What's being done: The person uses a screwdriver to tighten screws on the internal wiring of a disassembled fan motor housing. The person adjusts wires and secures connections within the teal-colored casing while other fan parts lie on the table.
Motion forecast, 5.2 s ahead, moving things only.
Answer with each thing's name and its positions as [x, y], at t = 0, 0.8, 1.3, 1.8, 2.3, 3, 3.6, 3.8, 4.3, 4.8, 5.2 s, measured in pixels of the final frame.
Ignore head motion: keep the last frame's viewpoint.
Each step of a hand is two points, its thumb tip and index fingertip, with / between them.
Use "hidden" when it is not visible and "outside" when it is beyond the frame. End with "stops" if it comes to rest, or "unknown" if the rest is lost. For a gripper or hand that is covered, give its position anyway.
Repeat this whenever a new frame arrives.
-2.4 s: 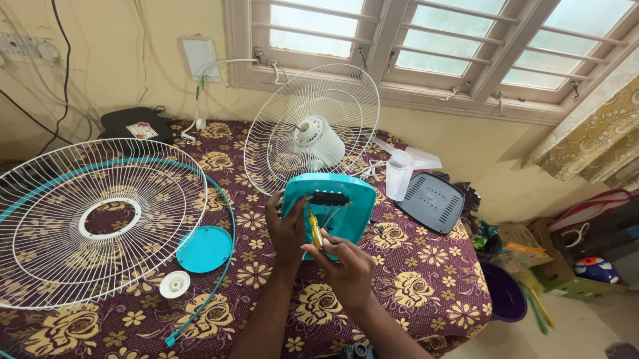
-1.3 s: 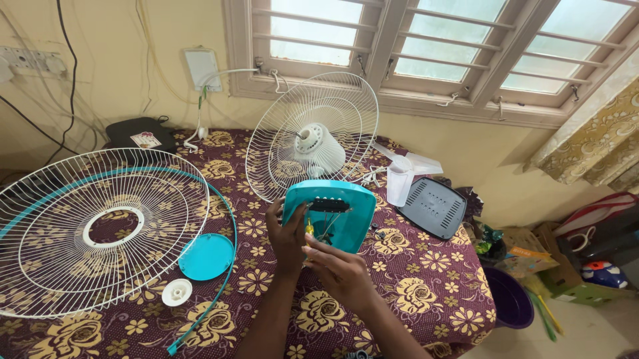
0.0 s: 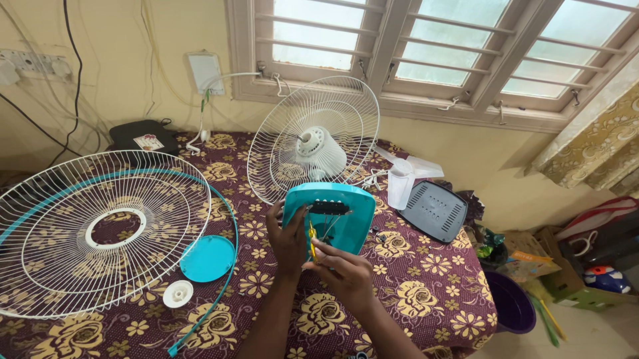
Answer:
yellow-handled screwdriver: [312, 240] [309, 237] [312, 236] [319, 241] [313, 235] [315, 240] [343, 279] [345, 283] [342, 283] [342, 291] [341, 295]
left hand: [304, 215]/[305, 205] [305, 217]/[305, 206] [305, 216]/[306, 206] [305, 216]/[306, 206] [304, 217]/[305, 206] [305, 217]/[305, 205] [306, 217]/[306, 206] [304, 217]/[305, 206] [305, 220]/[298, 207] [270, 292]/[264, 274] [216, 297]/[185, 283]
right hand: [309, 265]/[316, 253] [304, 264]/[310, 252] [313, 255]/[314, 247] [310, 249]/[325, 252] [312, 256]/[314, 246] [309, 255]/[317, 245] [357, 272]/[352, 269] [357, 278]/[355, 276] [352, 275]/[348, 274] [346, 276]/[345, 277] [347, 281]/[344, 279]

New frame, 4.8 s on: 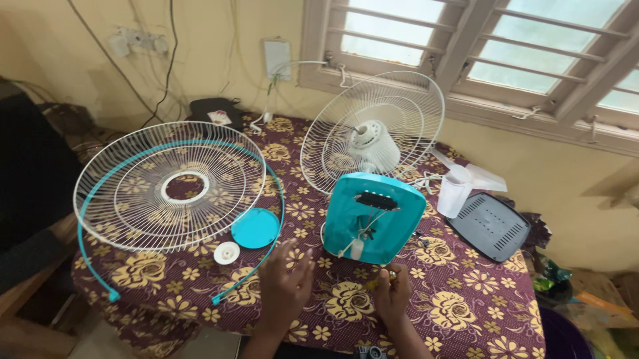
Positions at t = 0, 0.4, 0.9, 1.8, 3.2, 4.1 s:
yellow-handled screwdriver: [378, 282] [378, 286] [384, 283] [301, 266] [369, 288] [389, 293]
left hand: [311, 267]/[309, 249] [264, 261]/[241, 242] [281, 268]/[263, 240] [272, 282]/[280, 272] [342, 265]/[340, 262] [366, 273]/[362, 250]
right hand: [385, 269]/[384, 270] [385, 274]/[383, 272] [378, 272]/[385, 278] [288, 269]/[288, 256] [352, 285]/[350, 278] [372, 274]/[372, 267]

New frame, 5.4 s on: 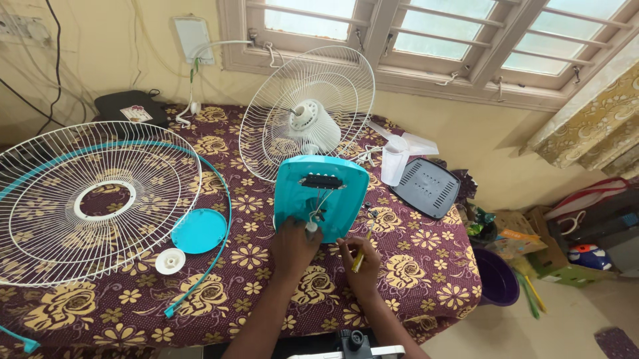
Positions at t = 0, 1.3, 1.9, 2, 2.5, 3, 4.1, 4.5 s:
yellow-handled screwdriver: [359, 256] [351, 260] [353, 260] [353, 260] [349, 243] [345, 251] [318, 260] [327, 254]
left hand: [319, 229]/[305, 232] [317, 222]/[312, 227] [322, 233]/[319, 223] [324, 234]/[316, 223] [313, 227]/[307, 212] [296, 236]/[294, 235] [289, 226]/[277, 230] [270, 217]/[268, 229]
right hand: [339, 243]/[344, 244] [332, 251]/[335, 244] [329, 252]/[337, 240] [329, 252]/[337, 241] [324, 232]/[335, 232] [326, 239]/[338, 239] [297, 252]/[313, 262] [303, 247]/[311, 248]

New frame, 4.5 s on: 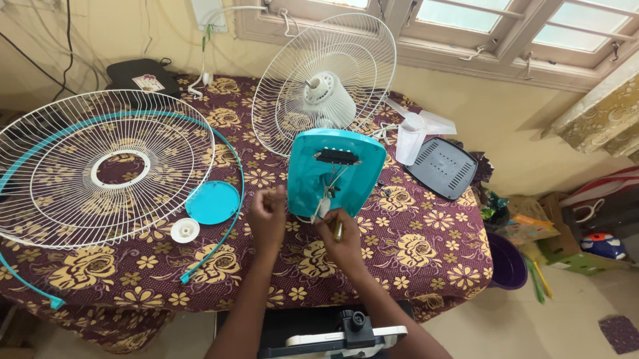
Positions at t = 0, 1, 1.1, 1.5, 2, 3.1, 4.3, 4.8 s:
yellow-handled screwdriver: [338, 228] [325, 210] [335, 207] [332, 227] [304, 228] [327, 226] [366, 229] [368, 218]
left hand: [282, 190]/[280, 202] [240, 211]/[272, 195] [247, 196]/[272, 196] [291, 204]/[283, 197] [295, 196]/[284, 206] [291, 190]/[283, 206] [308, 208]/[302, 202] [326, 216]/[322, 211]
right hand: [315, 221]/[323, 222] [306, 205]/[309, 204] [339, 194]/[322, 185] [326, 215]/[336, 224] [297, 226]/[314, 230] [321, 226]/[329, 217] [357, 216]/[353, 206] [365, 210]/[362, 201]

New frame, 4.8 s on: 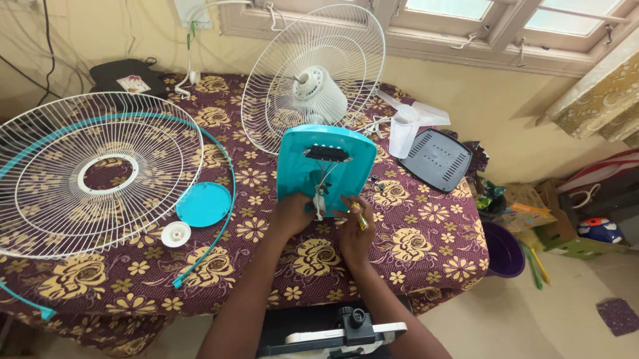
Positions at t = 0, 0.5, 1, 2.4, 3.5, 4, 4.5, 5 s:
yellow-handled screwdriver: [359, 215] [339, 224] [336, 224] [345, 214] stops
left hand: [318, 215]/[314, 209] [319, 210]/[320, 206] [310, 219]/[319, 206] [320, 193]/[317, 202] [323, 196]/[326, 216] [297, 194]/[320, 201] [308, 198]/[321, 195] [317, 193]/[325, 194]
right hand: [356, 207]/[352, 198] [328, 214]/[337, 211] [324, 215]/[334, 215] [327, 201]/[341, 204] stops

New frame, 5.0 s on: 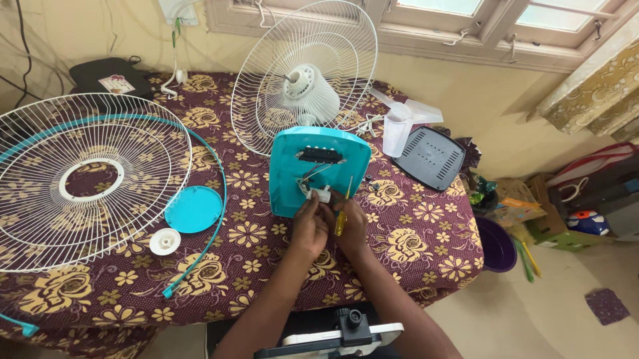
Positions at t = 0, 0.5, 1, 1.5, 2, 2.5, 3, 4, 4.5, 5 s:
yellow-handled screwdriver: [341, 217] [342, 228] [333, 230] [337, 234] [350, 234] [356, 212] [353, 216] stops
right hand: [324, 207]/[337, 207] [323, 216]/[327, 216] [318, 224]/[330, 226] [324, 230]/[329, 227] [328, 215]/[345, 225] [336, 191]/[350, 196] [333, 196]/[352, 201] stops

